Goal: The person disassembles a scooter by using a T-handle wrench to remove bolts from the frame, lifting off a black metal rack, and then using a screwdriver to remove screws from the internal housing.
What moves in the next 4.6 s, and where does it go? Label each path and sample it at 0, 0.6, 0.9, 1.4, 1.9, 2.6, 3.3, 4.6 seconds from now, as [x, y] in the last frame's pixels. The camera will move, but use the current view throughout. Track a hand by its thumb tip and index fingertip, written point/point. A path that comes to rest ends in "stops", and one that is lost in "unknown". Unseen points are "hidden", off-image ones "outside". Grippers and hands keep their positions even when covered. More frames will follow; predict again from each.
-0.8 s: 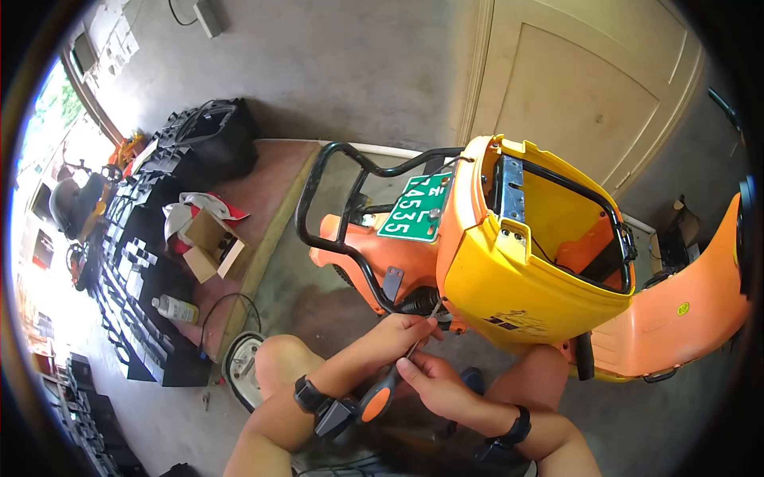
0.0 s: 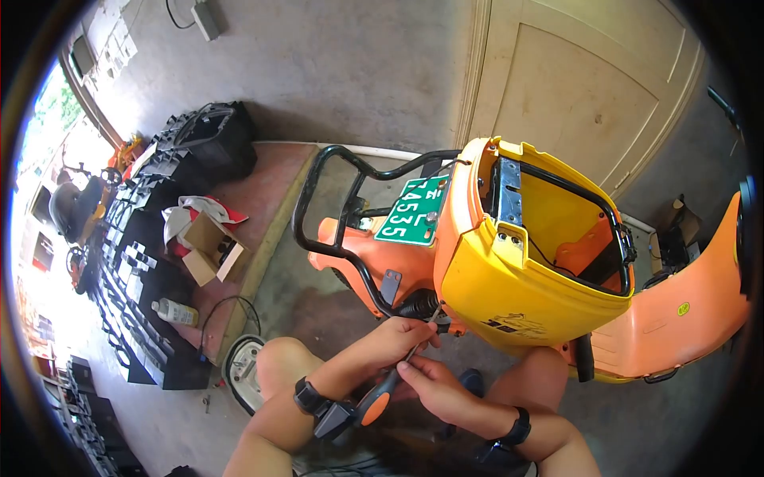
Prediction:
orange and grey screwdriver: [389, 384] [379, 370] [372, 366] [374, 367] [378, 370] [397, 381] [393, 380] [405, 382]
left hand: [436, 324]/[438, 345] [379, 335]/[383, 327] [360, 367]/[372, 351] [384, 363]/[394, 350] [386, 351]/[394, 358] [414, 355]/[418, 373] [421, 348]/[427, 368] [429, 348]/[427, 359]
right hand: [402, 362]/[384, 367] [405, 344]/[387, 346] [399, 339]/[386, 347] [397, 333]/[392, 347] [424, 320]/[411, 324] [433, 319]/[416, 321] [438, 312]/[421, 311] [432, 312]/[425, 318]

